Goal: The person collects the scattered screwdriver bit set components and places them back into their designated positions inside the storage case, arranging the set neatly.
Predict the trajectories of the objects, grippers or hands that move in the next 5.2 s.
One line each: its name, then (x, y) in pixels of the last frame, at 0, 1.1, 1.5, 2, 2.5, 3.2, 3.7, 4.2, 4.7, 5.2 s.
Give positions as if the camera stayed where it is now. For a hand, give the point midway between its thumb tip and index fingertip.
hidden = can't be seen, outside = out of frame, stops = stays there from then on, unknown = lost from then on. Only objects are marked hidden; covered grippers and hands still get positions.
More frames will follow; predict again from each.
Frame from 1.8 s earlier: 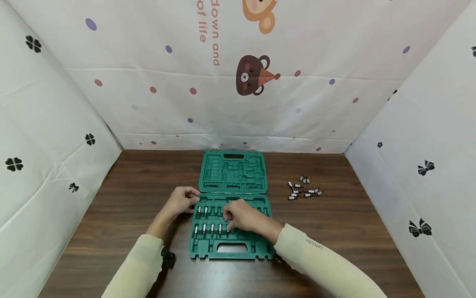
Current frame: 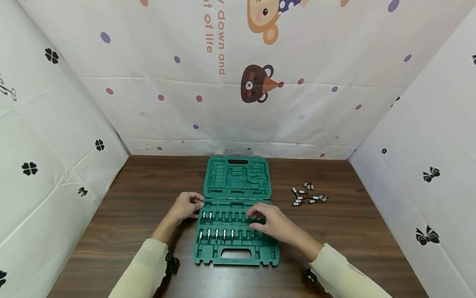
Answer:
silver screwdriver bit socket: (324, 199) (324, 199) (324, 199) (324, 199) (324, 198) (324, 199) (323, 199) (322, 199) (319, 199) (306, 201)
right hand: (250, 223) (301, 200) (315, 197) (324, 199) (325, 201) (325, 203) (326, 204) (326, 204) (322, 203) (310, 203)

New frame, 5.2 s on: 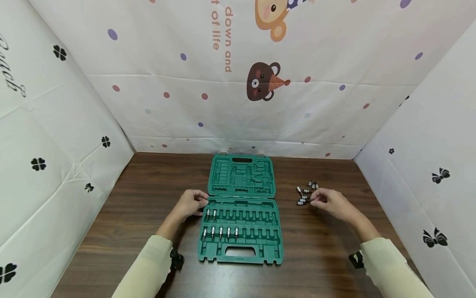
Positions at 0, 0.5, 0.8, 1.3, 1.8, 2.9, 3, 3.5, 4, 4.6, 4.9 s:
silver screwdriver bit socket: (311, 200) (299, 207) (290, 211) (276, 217) (264, 223) (245, 230) stops
right hand: (315, 203) (301, 210) (293, 214) (278, 220) (265, 225) (246, 232) (245, 232) (243, 234) (242, 231) stops

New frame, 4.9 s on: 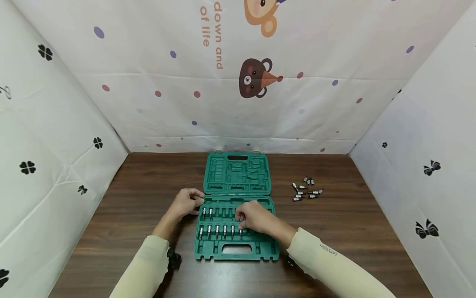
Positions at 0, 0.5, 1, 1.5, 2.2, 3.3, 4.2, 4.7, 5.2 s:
right hand: (237, 228) (237, 228) (240, 228) (256, 214) (287, 203) (317, 194) (322, 193) stops

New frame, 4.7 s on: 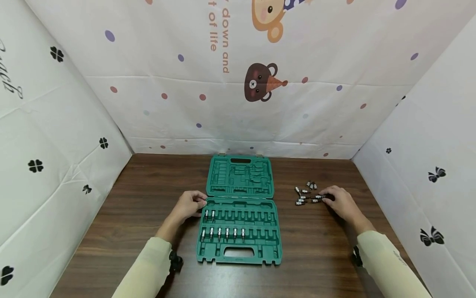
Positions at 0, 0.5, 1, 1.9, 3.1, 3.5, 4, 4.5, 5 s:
silver screwdriver bit socket: (324, 196) (323, 196) (323, 196) (303, 198) (270, 213) (263, 220) (255, 226) (252, 231) (251, 232)
right hand: (324, 198) (326, 199) (327, 198) (306, 199) (271, 215) (264, 224) (256, 231) (252, 234) (250, 235)

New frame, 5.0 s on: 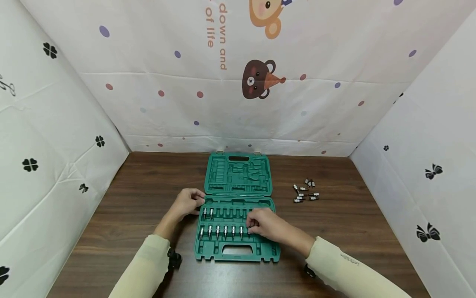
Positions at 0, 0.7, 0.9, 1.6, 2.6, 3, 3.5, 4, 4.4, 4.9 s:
right hand: (248, 233) (248, 231) (248, 231) (248, 229) (248, 230) (254, 223) (275, 208) (294, 198) (309, 195) (317, 194)

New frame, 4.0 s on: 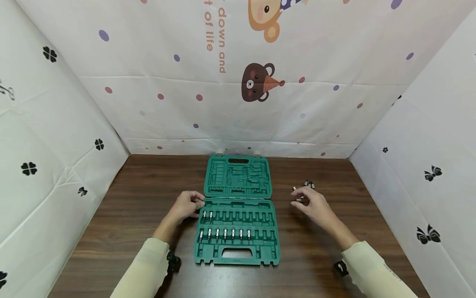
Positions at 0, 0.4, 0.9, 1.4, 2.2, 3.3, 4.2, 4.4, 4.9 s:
silver screwdriver bit socket: (316, 196) (316, 196) (316, 196) (316, 196) (315, 196) (312, 192) (288, 198) (281, 202) (266, 216)
right hand: (294, 201) (308, 197) (317, 196) (317, 196) (317, 198) (318, 192) (293, 198) (286, 202) (269, 216)

